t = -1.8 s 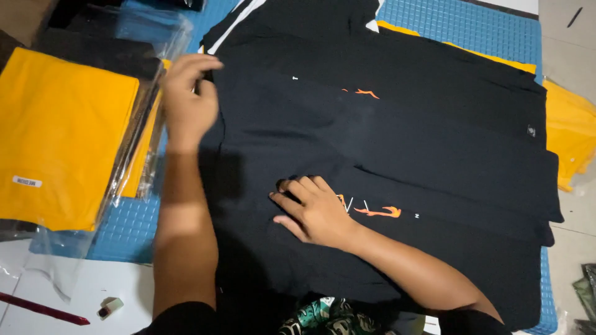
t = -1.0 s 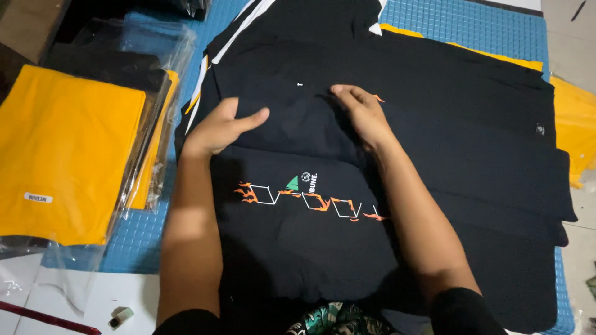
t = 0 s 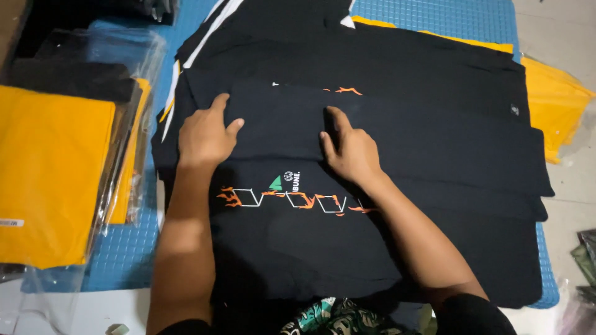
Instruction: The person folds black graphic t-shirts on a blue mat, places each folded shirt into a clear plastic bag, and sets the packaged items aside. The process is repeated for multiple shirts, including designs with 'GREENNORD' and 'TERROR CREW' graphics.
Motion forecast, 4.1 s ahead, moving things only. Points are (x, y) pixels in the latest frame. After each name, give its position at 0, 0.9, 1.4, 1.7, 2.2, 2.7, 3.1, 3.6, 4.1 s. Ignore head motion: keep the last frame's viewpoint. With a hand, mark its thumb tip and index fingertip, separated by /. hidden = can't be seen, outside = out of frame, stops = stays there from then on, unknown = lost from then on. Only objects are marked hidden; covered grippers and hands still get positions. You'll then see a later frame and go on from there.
black GREENNORD t-shirt: (363, 140) (361, 147) (361, 148) (365, 148) (354, 148) (333, 146) (342, 146) (349, 147) (329, 147)
left hand: (238, 122)/(222, 98) (244, 174)/(236, 136) (224, 175)/(237, 161) (329, 142)/(329, 122) (332, 172)/(347, 175) (358, 187)/(362, 183) (415, 223)/(432, 189) (402, 253)/(410, 204) (417, 161)/(405, 137)
right hand: (324, 136)/(329, 110) (338, 159)/(340, 129) (342, 165)/(341, 142) (387, 140)/(401, 114) (509, 143)/(511, 121) (535, 132)/(535, 126) (551, 131)/(565, 131) (562, 159)/(561, 151) (462, 140)/(467, 117)

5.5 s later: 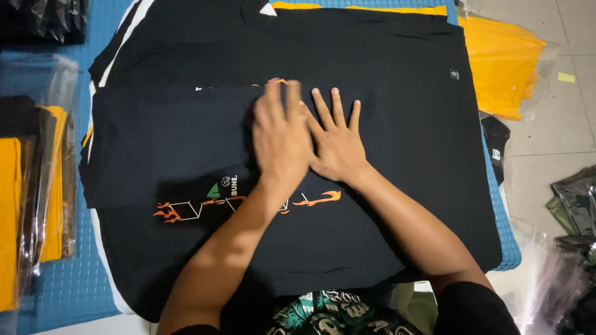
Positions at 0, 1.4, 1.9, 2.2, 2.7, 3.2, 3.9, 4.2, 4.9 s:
black GREENNORD t-shirt: (242, 141) (253, 144) (222, 140) (192, 134) (168, 144) (173, 145) (178, 143) (177, 144) (289, 141)
left hand: (302, 116)/(293, 79) (361, 183)/(345, 142) (241, 117)/(242, 119) (143, 116)/(141, 111) (92, 133)/(90, 130) (157, 119)/(134, 90) (194, 162)/(170, 129) (231, 193)/(197, 160) (197, 72)/(219, 63)
right hand: (293, 151)/(300, 104) (375, 129)/(372, 131) (284, 160)/(260, 159) (217, 165)/(209, 131) (169, 190)/(158, 131) (172, 127)/(192, 86) (229, 129)/(256, 87) (220, 127)/(230, 122) (324, 191)/(306, 189)

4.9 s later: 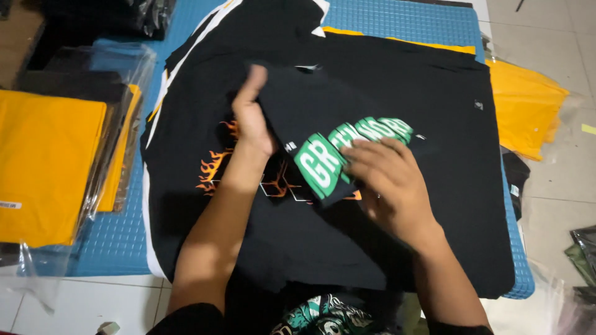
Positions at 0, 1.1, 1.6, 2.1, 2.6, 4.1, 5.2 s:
black GREENNORD t-shirt: (331, 130) (346, 162) (347, 164) (360, 176) (356, 176) (373, 173) (369, 172)
left hand: (264, 67)/(279, 65) (312, 106)/(313, 88) (310, 115)/(302, 108) (298, 145)/(299, 143) (323, 130)/(321, 128) (355, 143)/(354, 119) (338, 124)/(327, 100)
right hand: (358, 172)/(343, 167) (359, 257)/(381, 211) (370, 220)/(376, 205) (417, 206)/(421, 195) (409, 206)/(430, 190) (349, 123)/(367, 94) (538, 280)/(534, 280)

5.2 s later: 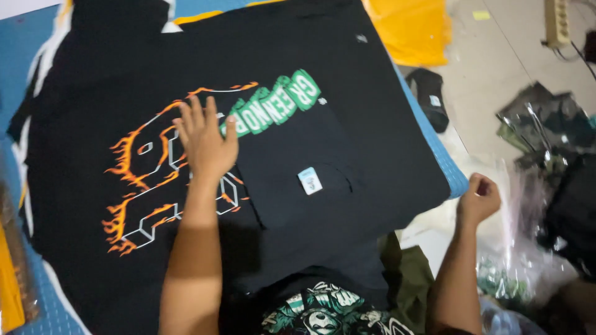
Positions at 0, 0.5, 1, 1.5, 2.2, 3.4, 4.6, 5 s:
black GREENNORD t-shirt: (289, 149) (289, 149) (289, 149) (289, 149) (289, 149) (337, 177) (345, 181) (326, 192)
clear plastic bag: hidden hidden (475, 203) (430, 96) (198, 128) (168, 138) (144, 145) (144, 145)
left hand: (230, 118)/(210, 98) (241, 120)/(218, 100) (233, 124)/(212, 103) (246, 147)/(225, 120) (162, 174)/(163, 170) (88, 135)/(31, 95) (318, 191)/(300, 152) (333, 211)/(295, 146)
right hand: (478, 175)/(476, 176) (428, 214)/(436, 209) (509, 201)/(515, 202) (445, 132)/(445, 129) (300, 147)/(312, 118) (366, 179)/(367, 167) (366, 160)/(365, 118) (312, 184)/(311, 130)

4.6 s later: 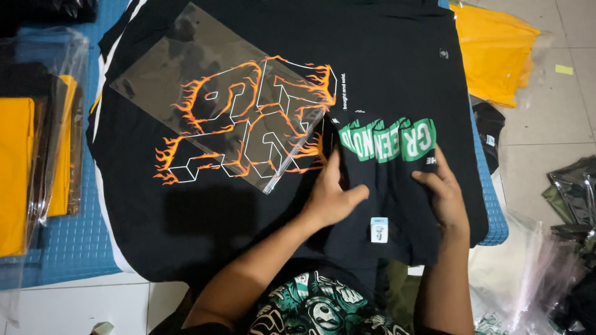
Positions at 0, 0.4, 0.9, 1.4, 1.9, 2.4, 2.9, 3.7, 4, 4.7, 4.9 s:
black GREENNORD t-shirt: (386, 191) (370, 193) (369, 199) (346, 225) (393, 211) (383, 211) (360, 215) (350, 196) (346, 169) (333, 171) (338, 162)
clear plastic bag: (222, 98) (222, 98) (222, 98) (222, 98) (221, 99) (222, 99) (251, 113) (314, 85) (319, 87) (305, 99) (312, 109)
left hand: (362, 190)/(356, 149) (377, 212)/(356, 141) (359, 165)/(353, 135) (328, 155)/(317, 128) (286, 148)/(279, 136) (275, 145)/(278, 141) (291, 147)/(296, 141) (327, 169)/(333, 167) (328, 180)/(331, 179) (327, 162)/(259, 109) (333, 193)/(270, 125)
right hand: (414, 177)/(426, 137) (364, 181)/(378, 131) (378, 190)/(386, 148) (348, 224)/(344, 174) (391, 206)/(393, 173) (395, 198)/(392, 162) (366, 202)/(364, 160) (347, 184)/(338, 156) (353, 173)/(341, 150) (345, 159)/(333, 140) (350, 152)/(335, 147)

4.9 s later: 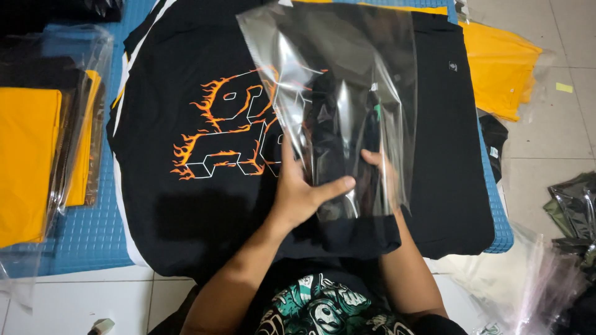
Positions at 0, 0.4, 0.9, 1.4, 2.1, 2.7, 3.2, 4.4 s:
black GREENNORD t-shirt: (352, 163) (353, 151) (365, 132) (368, 140) (355, 140) (352, 144) (347, 146) (347, 138)
clear plastic bag: (337, 107) (343, 119) (361, 128) (373, 130) (366, 130) (361, 134) (348, 135) (345, 136)
left hand: (353, 189)/(293, 123) (362, 200)/(303, 134) (336, 197)/(303, 150) (338, 146)/(340, 140) (322, 120)/(320, 129) (315, 135)/(315, 138) (310, 144)/(311, 146) (296, 148)/(298, 152)
right hand: (365, 153)/(350, 148) (366, 156)/(356, 146) (368, 144)/(369, 124) (347, 161)/(360, 127) (350, 125)/(361, 83) (358, 144)/(382, 95) (347, 163)/(350, 129) (295, 133)/(295, 103)

